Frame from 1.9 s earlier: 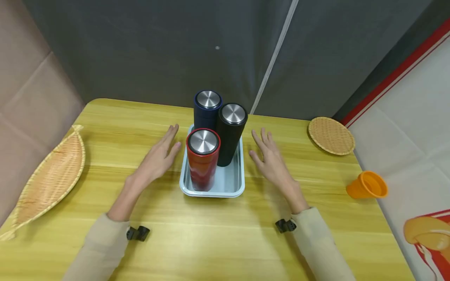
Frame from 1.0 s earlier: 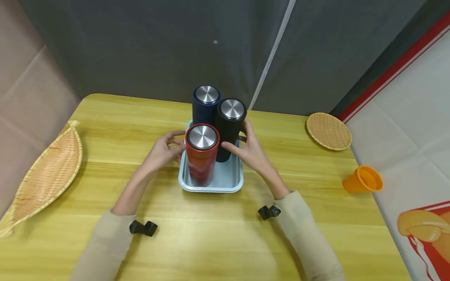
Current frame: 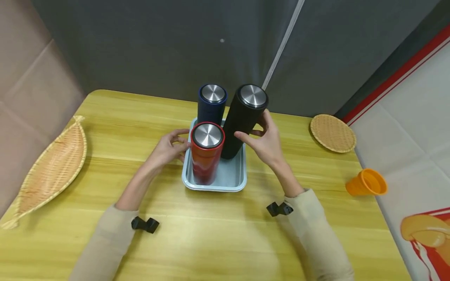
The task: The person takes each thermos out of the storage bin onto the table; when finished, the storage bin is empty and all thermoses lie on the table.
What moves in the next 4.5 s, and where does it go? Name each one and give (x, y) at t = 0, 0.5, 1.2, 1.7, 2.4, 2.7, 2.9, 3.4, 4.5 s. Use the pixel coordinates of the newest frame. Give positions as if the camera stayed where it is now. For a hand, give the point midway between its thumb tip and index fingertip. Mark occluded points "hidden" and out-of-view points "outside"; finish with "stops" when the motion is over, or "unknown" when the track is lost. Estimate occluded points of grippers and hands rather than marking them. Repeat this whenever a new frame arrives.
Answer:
black thermos: (242, 121) (252, 110) (279, 112) (269, 121) (265, 124) stops
right hand: (243, 119) (254, 109) (281, 108) (272, 120) (268, 121) (267, 121) (268, 121) (268, 124) (242, 151)

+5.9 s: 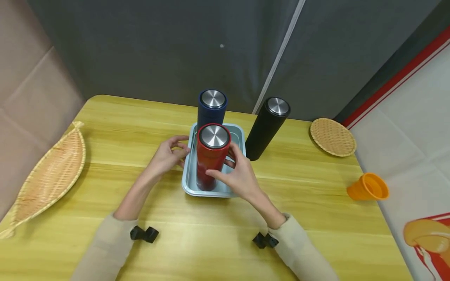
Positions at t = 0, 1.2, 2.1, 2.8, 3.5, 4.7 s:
red thermos: (210, 158) (258, 125) (290, 135) stops
right hand: (212, 158) (261, 125) (294, 133) (298, 132) (295, 130) (299, 135)

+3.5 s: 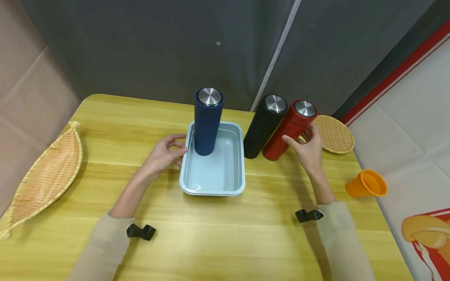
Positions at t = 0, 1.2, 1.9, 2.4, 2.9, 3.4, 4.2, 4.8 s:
navy blue thermos: (207, 122) (207, 122) (207, 122) (207, 122) (206, 122) (206, 122) (211, 128) (221, 134)
right hand: (292, 127) (296, 132) (272, 152) (225, 136) (212, 117) (207, 116) (210, 120) (223, 126)

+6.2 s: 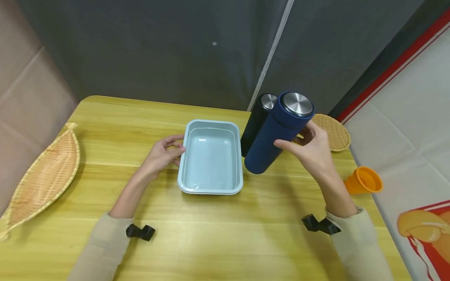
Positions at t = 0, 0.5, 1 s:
navy blue thermos: (277, 133) (293, 144) (312, 143)
right hand: (281, 128) (299, 139) (320, 138)

